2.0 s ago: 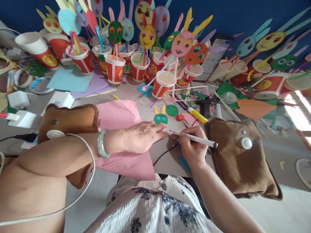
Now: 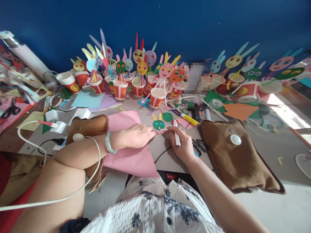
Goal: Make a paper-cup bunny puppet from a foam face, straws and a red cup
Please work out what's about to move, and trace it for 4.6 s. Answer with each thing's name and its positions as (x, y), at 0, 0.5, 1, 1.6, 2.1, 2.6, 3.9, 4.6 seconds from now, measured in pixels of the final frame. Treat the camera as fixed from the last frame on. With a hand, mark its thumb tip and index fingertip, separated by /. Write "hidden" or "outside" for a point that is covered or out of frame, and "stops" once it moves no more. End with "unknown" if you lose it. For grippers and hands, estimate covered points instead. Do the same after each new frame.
white marker with pink tip: (176, 134) (184, 133) (182, 133) (175, 135) (174, 135) (178, 135) (182, 135) (178, 135)
right hand: (170, 133)/(166, 129) (176, 126)/(171, 123) (173, 131)/(172, 130) (168, 132)/(165, 127) (167, 133)/(164, 129) (170, 132)/(167, 127) (174, 130)/(171, 123) (170, 131)/(168, 126)

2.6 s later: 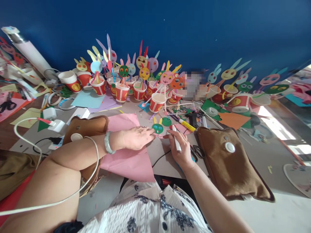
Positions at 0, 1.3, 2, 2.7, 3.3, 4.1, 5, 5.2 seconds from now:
white marker with pink tip: (176, 140) (180, 140) (176, 139) (182, 140) (186, 141) (176, 138) (172, 141) (169, 143)
right hand: (169, 136)/(166, 132) (173, 135)/(170, 128) (169, 136)/(166, 130) (176, 135)/(171, 128) (177, 136)/(177, 138) (177, 137)/(174, 139) (177, 141)/(169, 140) (171, 145)/(164, 142)

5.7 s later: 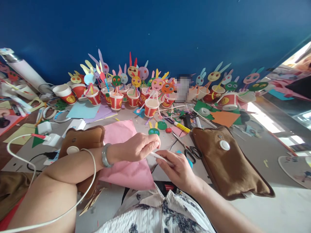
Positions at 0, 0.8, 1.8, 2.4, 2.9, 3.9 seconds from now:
white marker with pink tip: (159, 157) (183, 136) hidden hidden hidden hidden
left hand: (158, 144)/(157, 149) (155, 135)/(155, 137) (133, 147)/(127, 137) (142, 139)/(135, 140) (132, 139)/(129, 143) (152, 143)/(159, 143)
right hand: (158, 159)/(154, 157) (190, 143)/(186, 140) (168, 160)/(163, 153) (155, 171)/(155, 166) (156, 171)/(155, 167) (158, 168)/(153, 164)

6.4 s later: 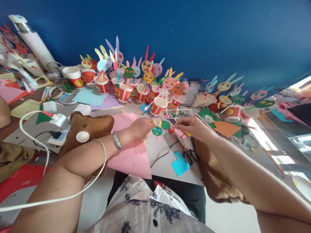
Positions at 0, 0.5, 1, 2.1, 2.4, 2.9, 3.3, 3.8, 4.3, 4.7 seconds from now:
left hand: (149, 129)/(150, 131) (146, 132)/(148, 133) (150, 139)/(151, 143) (147, 129)/(145, 131) (145, 128)/(147, 131) (145, 132)/(147, 137) (145, 129)/(146, 132) (146, 133)/(150, 139) (147, 131)/(145, 133) (148, 129)/(155, 125)
right hand: (172, 125)/(174, 127) (152, 138)/(155, 138) (162, 146)/(160, 139) (155, 151)/(156, 140) (156, 151)/(156, 140) (158, 154)/(156, 139) (152, 150)/(151, 136) (158, 134)/(159, 124) (159, 134)/(158, 127) (160, 139)/(161, 134)

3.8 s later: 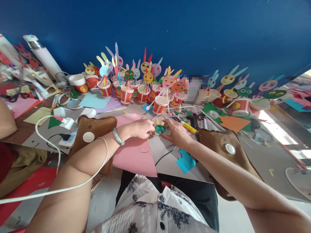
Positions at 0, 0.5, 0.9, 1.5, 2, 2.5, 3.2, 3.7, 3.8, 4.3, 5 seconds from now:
pale plastic straw: (213, 120) (213, 120) (213, 120) (213, 120) (213, 120) (213, 120) (213, 120) (213, 120) (213, 120) (213, 120) (220, 115)
left hand: (149, 132)/(153, 138) (149, 129)/(149, 132) (151, 128)/(158, 124) (155, 126)/(158, 121) (153, 126)/(157, 120) (149, 120)/(150, 114) (153, 122)/(157, 118) (154, 123)/(159, 120) (156, 124)/(160, 120) (160, 126)/(161, 127) (164, 132)/(157, 134)
right hand: (161, 133)/(161, 122) (163, 133)/(161, 126) (164, 138)/(164, 133) (163, 143)/(163, 133) (162, 145)/(161, 132) (157, 144)/(157, 133) unknown

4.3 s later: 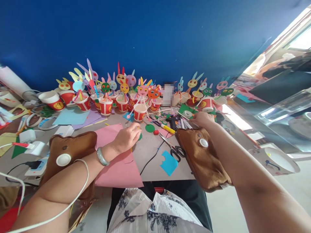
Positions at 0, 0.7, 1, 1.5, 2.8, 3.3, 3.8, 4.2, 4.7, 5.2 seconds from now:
pale plastic straw: (185, 118) (190, 115) (165, 123) (148, 138) (144, 140) (144, 142) (145, 141) (143, 142) (141, 142) (139, 142)
pale plastic straw: (160, 112) (160, 112) (160, 112) (160, 112) (160, 112) (160, 111) (171, 107) (185, 110) (159, 137) (141, 142)
left hand: (139, 133)/(141, 133) (144, 138)/(138, 142) (145, 138)/(146, 131) (142, 127)/(145, 131) (136, 122)/(138, 121) (137, 124)/(139, 125) (139, 124)/(139, 126) (139, 125)/(140, 125) (139, 124)/(139, 128) (138, 124)/(139, 130)
right hand: (187, 120)/(194, 122) (186, 114)/(190, 117) (164, 121)/(164, 127) (146, 136)/(145, 142) (153, 146)/(157, 151) (165, 111)/(164, 111) (179, 106)/(177, 106) (188, 114)/(186, 109) (154, 122)/(155, 128) (136, 127)/(144, 134)

